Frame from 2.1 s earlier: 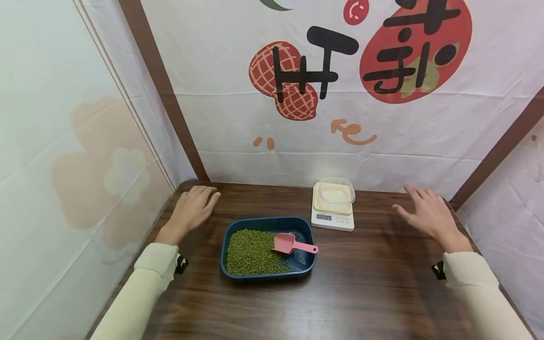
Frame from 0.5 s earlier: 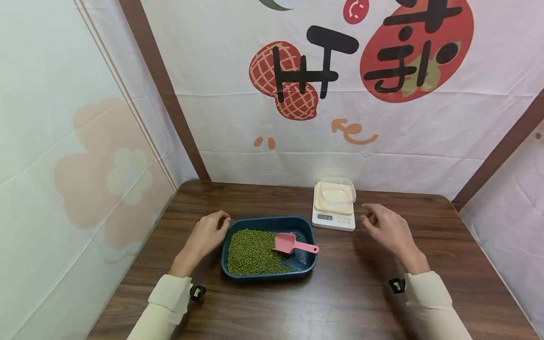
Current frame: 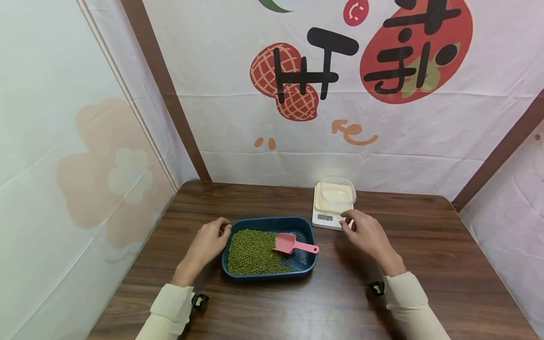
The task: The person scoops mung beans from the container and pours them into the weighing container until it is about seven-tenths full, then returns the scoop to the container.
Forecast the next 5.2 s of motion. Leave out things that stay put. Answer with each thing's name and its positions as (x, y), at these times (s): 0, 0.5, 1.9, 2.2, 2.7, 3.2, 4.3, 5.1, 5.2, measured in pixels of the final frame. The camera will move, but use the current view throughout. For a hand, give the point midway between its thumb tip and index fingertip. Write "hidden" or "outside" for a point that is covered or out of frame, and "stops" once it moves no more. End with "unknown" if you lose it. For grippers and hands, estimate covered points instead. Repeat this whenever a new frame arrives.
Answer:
dark blue tray of mung beans: (269, 248) (269, 248) (272, 249) (278, 250) (289, 251) (298, 251) (311, 252) stops
pink plastic scoop: (290, 244) (290, 244) (290, 244) (290, 244) (290, 244) (290, 244) (290, 244) (326, 252) (325, 252)
left hand: (221, 226) (220, 229) (220, 236) (226, 236) (236, 235) (246, 233) (259, 233) stops
right hand: (331, 220) (311, 223) (303, 236) (308, 239) (319, 240) (329, 243) (343, 245) (329, 244) (326, 249)

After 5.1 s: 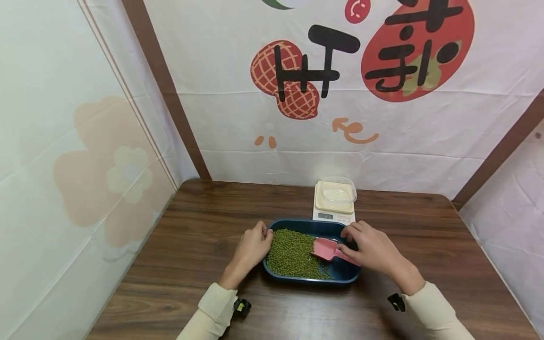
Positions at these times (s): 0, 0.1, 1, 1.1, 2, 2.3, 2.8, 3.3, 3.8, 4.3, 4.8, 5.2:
pink plastic scoop: (330, 250) (329, 250) (329, 246) (329, 245) (336, 239) (337, 239) (339, 240) (341, 237) (339, 238) (330, 238) (324, 238) (320, 237)
right hand: (330, 243) (327, 247) (330, 245) (331, 244) (341, 237) (340, 237) (340, 237) (340, 235) (337, 237) (330, 237) (324, 237) (319, 237)

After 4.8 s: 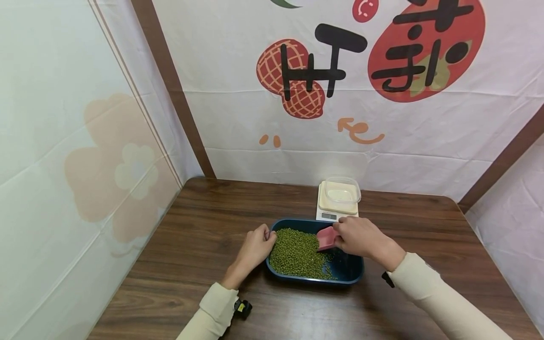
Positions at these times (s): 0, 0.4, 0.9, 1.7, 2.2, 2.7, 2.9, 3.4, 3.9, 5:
pink plastic scoop: (329, 238) (325, 237) (320, 235) (315, 235) (311, 235) (309, 236) (308, 236) (304, 235) (301, 235) (297, 235)
right hand: (328, 237) (323, 237) (318, 235) (312, 234) (309, 234) (306, 235) (304, 236) (302, 236) (298, 236) (291, 239)

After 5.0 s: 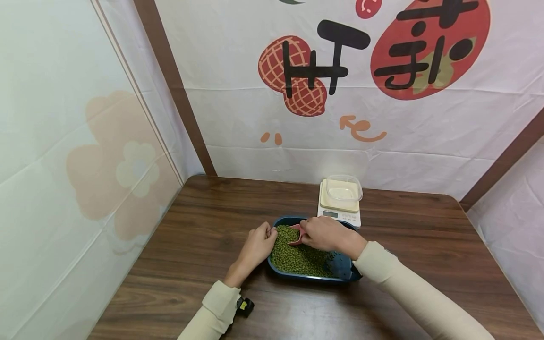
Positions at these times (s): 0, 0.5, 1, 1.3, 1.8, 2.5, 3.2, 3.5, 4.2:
pink plastic scoop: (298, 233) (298, 233) (297, 233) (297, 232) (300, 230) (302, 229) (308, 224) (311, 223) (318, 214)
right hand: (293, 237) (293, 237) (297, 235) (298, 234) (302, 232) (305, 233) (312, 228) (315, 227) (322, 219)

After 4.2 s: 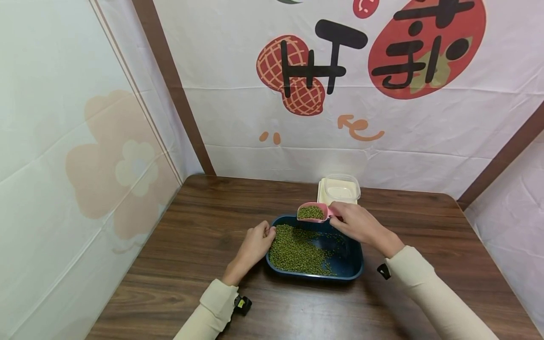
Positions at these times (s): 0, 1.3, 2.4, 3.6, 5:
pink plastic scoop: (316, 212) (335, 196) (352, 189) (357, 187) (361, 186)
right hand: (320, 218) (339, 202) (354, 195) (356, 193) (357, 191)

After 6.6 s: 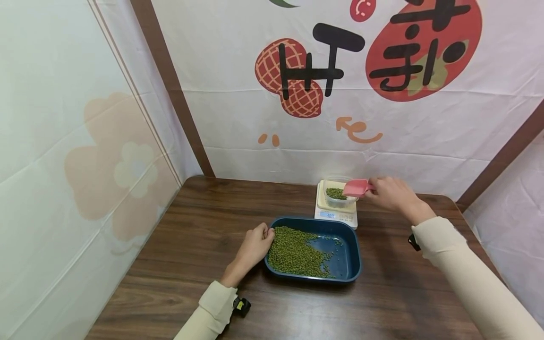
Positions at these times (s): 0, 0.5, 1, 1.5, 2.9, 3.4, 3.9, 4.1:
pink plastic scoop: (360, 188) (357, 191) (352, 199) (348, 206) (344, 242) (345, 247) (337, 249) (334, 249)
right hand: (358, 193) (356, 195) (352, 202) (350, 210) (344, 241) (344, 244) (336, 247) (333, 248)

